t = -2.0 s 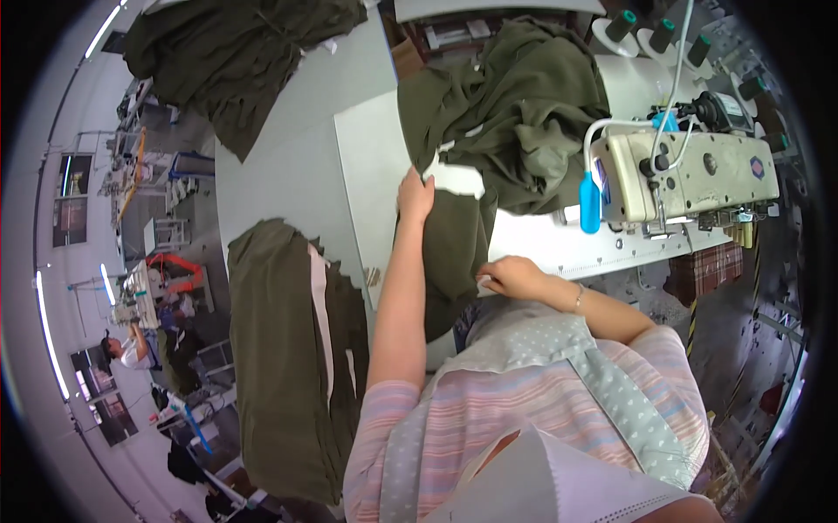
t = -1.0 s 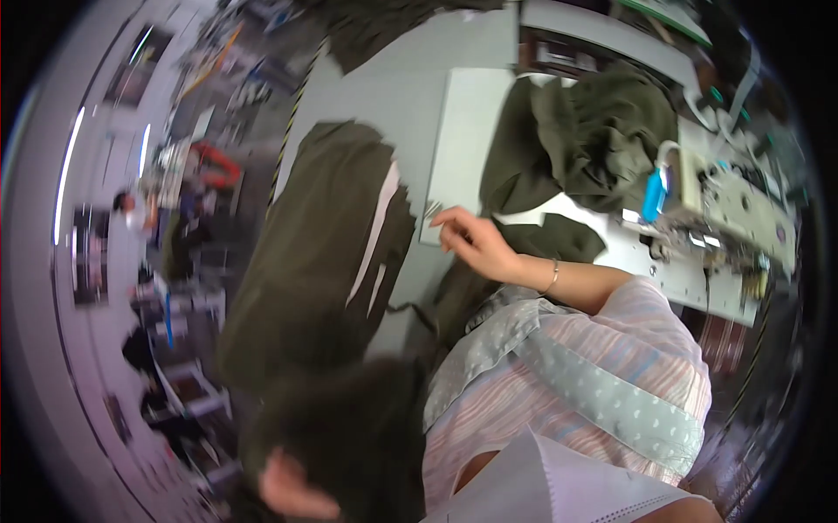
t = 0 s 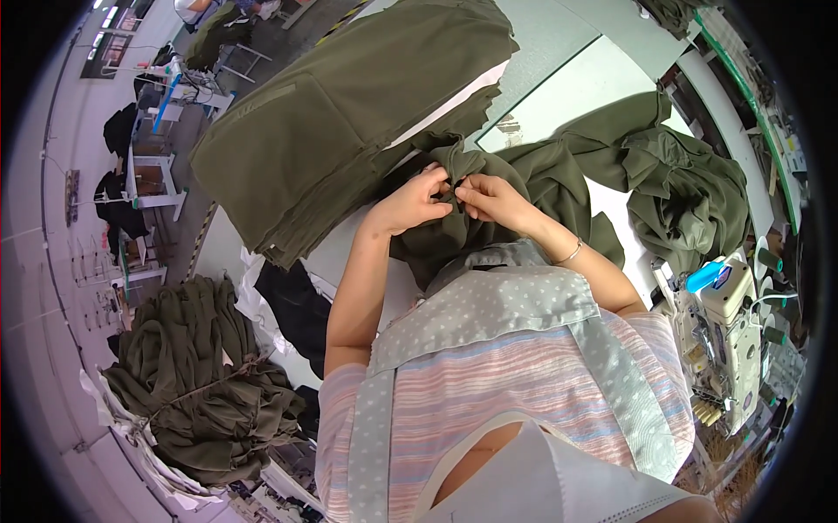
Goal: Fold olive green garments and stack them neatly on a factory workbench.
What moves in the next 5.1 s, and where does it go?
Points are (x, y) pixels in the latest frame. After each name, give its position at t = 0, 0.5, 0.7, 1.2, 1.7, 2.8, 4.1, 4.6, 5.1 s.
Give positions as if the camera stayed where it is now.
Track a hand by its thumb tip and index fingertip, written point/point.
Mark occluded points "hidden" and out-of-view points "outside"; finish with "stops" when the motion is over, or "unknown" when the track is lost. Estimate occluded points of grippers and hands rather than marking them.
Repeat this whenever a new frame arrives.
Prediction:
olive green garment panel: (435, 238) (432, 213) (452, 187) (435, 82) (332, 143) (354, 107) stops
olive green garment panel: (495, 170) (466, 183) (466, 183) (466, 183) (466, 183) (466, 183) (466, 183) (438, 233) (359, 273)
olive green garment panel: (553, 183) (553, 183) (553, 183) (553, 183) (553, 183) (553, 183) (539, 221) (510, 204) (510, 204)
small thread snips: (456, 191) (451, 162) (487, 88) (560, 30) outside hidden hidden hidden (455, 252)
left hand: (447, 212)/(467, 176) (434, 161)/(433, 116) (424, 148)/(420, 121) (266, 103)/(258, 91) (181, 264)/(177, 244) (262, 174)/(244, 149) (550, 163)/(545, 141) (394, 231)/(416, 211) (406, 249)/(400, 234)
right hand: (459, 188)/(464, 201) (454, 174)/(459, 168) (461, 108)/(467, 103) outside (598, 0)/outside (506, 65)/(488, 55) (508, 266)/(509, 252) (503, 271)/(492, 266) (451, 259)/(448, 267)

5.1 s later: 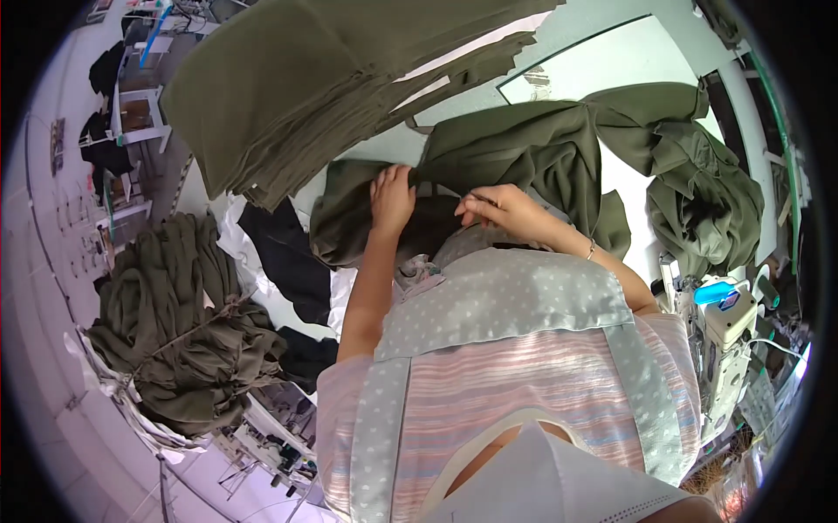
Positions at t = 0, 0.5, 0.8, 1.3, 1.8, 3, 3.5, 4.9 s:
olive green garment panel: (360, 209) (438, 213) (418, 209) (436, 209) (435, 208) (426, 219) (409, 231) hidden
olive green garment panel: (524, 150) (552, 149) (533, 145) (539, 140) (538, 145) (551, 147) (539, 146) (563, 121)
small thread snips: (474, 200) (456, 186) hidden hidden hidden hidden (458, 168) (468, 132)
left hand: (414, 186)/(408, 169) (428, 186)/(414, 181) (420, 164)/(409, 167) (436, 174)/(431, 161) (422, 171)/(418, 160) (439, 170)/(437, 172) (443, 172)/(445, 172) unknown
right hand: (469, 207)/(463, 214) (454, 195)/(448, 182) (424, 178)/(415, 184) (431, 165)/(430, 184) (430, 159)/(425, 176) (447, 164)/(454, 163) (450, 167)/(465, 159) (439, 154)/(425, 108)

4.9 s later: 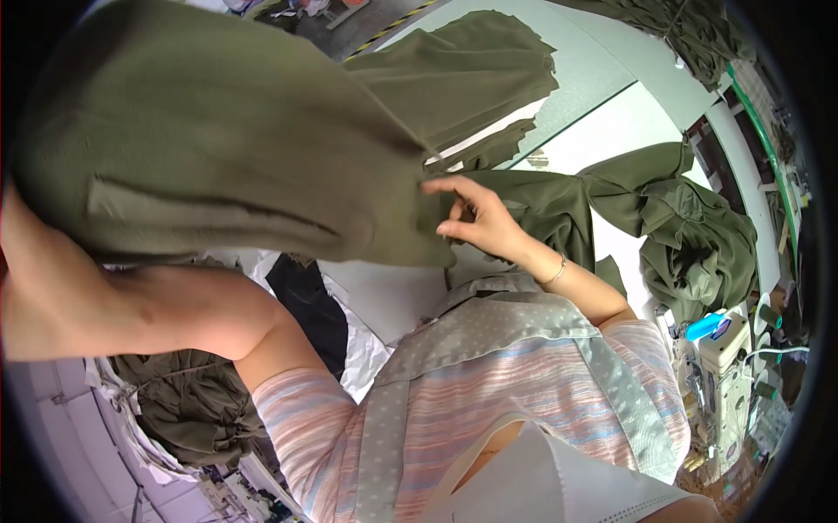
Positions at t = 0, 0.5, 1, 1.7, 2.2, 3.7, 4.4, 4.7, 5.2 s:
olive green garment panel: hidden hidden (247, 248) (354, 90) (388, 130) (356, 114) stops
olive green garment panel: (543, 209) (543, 209) (543, 209) (543, 209) (543, 209) hidden (448, 276) (447, 278) (452, 288)
olive green garment panel: (628, 180) (628, 180) (628, 180) (628, 180) (628, 180) (507, 244) (531, 203) stops
small thread snips: (465, 209) (433, 214) (442, 199) hidden hidden hidden (503, 258) (503, 261) (502, 265)
right hand: (442, 227)/(432, 189) (429, 234)/(411, 220) (442, 222)/(442, 207) outside (501, 63)/(486, 49) (588, 275)/(581, 263) (505, 251)/(505, 268) stops

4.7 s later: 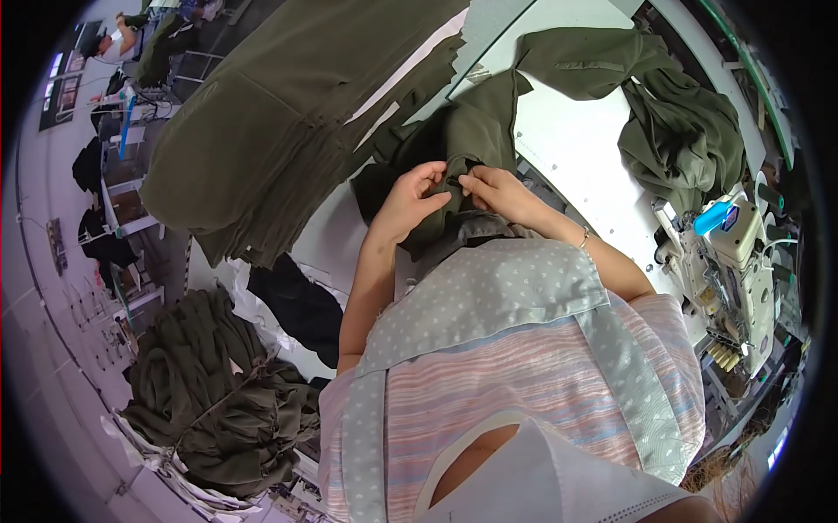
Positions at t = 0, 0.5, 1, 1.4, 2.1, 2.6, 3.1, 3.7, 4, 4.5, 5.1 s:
olive green garment panel: (412, 222) (421, 230) (413, 215) (417, 151) (133, 26) (285, 56) (322, 44) stops
olive green garment panel: (482, 120) (481, 123) (458, 140) (458, 140) (458, 140) (458, 140) (458, 140) (458, 140) hidden hidden hidden
olive green garment panel: (583, 61) (583, 61) (583, 61) (583, 61) (583, 61) (583, 61) (583, 61) (598, 60) (553, 155) (348, 261) (389, 160)
olive green garment panel: hidden hidden hidden hidden hidden hidden hidden hidden (709, 56) (494, 20) outside
small thread snips: (465, 187) (465, 191) (458, 163) (373, 27) hidden outside (534, 35) (600, 154) (680, 74) hidden hidden
left hand: (449, 200)/(451, 170) (458, 201)/(459, 173) (426, 184)/(417, 148) (361, 183)/(343, 155) unknown
right hand: (459, 178)/(472, 196) (460, 178)/(467, 195) (445, 177)/(451, 174) (359, 53)/(380, 37) unknown

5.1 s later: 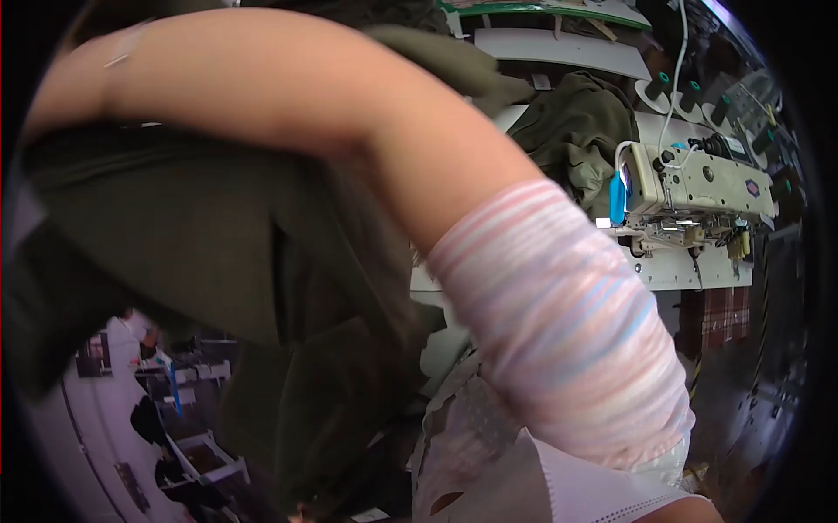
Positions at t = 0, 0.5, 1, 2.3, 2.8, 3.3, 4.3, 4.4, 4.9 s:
olive green garment panel: hidden (398, 364) (428, 390) (230, 424) (231, 364) (301, 339) (301, 335) stops
olive green garment panel: (384, 367) (386, 321) (391, 322) (431, 327) stops
olive green garment panel: (223, 242) (440, 217) (467, 177) stops
small thread snips: hidden (447, 245) (417, 344) (389, 325) (317, 106) hidden hidden hidden hidden
left hand: (306, 445)/(297, 434) (398, 362)/(383, 360) (424, 364)/(408, 337) (61, 431)/(58, 418) (128, 496)/(130, 484) (241, 419)/(213, 423) (285, 414)/(253, 403) stops
right hand: (65, 87)/(79, 52) (436, 243)/(451, 247) (415, 341)/(436, 340) (382, 345)/(360, 340) (253, 90)/(252, 90) (290, 266)/(276, 271) (326, 196)/(323, 184) (323, 194)/(320, 185) (338, 184)/(331, 179)

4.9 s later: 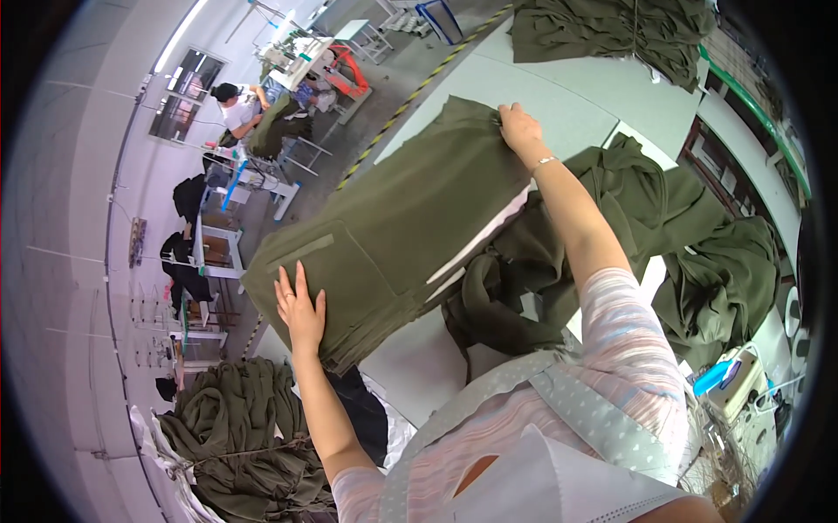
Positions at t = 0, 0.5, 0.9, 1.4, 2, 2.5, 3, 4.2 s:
olive green garment panel: (386, 229) (384, 256) (384, 256) (384, 256) (384, 256) (384, 256) (384, 256) hidden
olive green garment panel: (498, 301) (510, 318) (508, 328) (486, 334) (484, 337) (487, 336) (482, 316) (444, 248)
olive green garment panel: (622, 203) (622, 203) (622, 203) (578, 249) (577, 258) (572, 261) (626, 274) (626, 274)
small thread snips: hidden (587, 291) (556, 308) (515, 339) (507, 336) (508, 336) (523, 324) hidden
left hand: (321, 293)/(301, 263) (490, 298)/(494, 281) (486, 286)/(484, 264) (477, 311)/(480, 304) (483, 315)/(484, 310) (487, 318)/(488, 311) (463, 298)/(461, 293) (305, 298)/(297, 281)
right hand: (509, 125)/(506, 115) (587, 280)/(580, 278) (553, 304)/(550, 299) (510, 305)/(504, 323) (496, 302)/(496, 320) (498, 303)/(499, 319) (512, 295)/(510, 303) outside

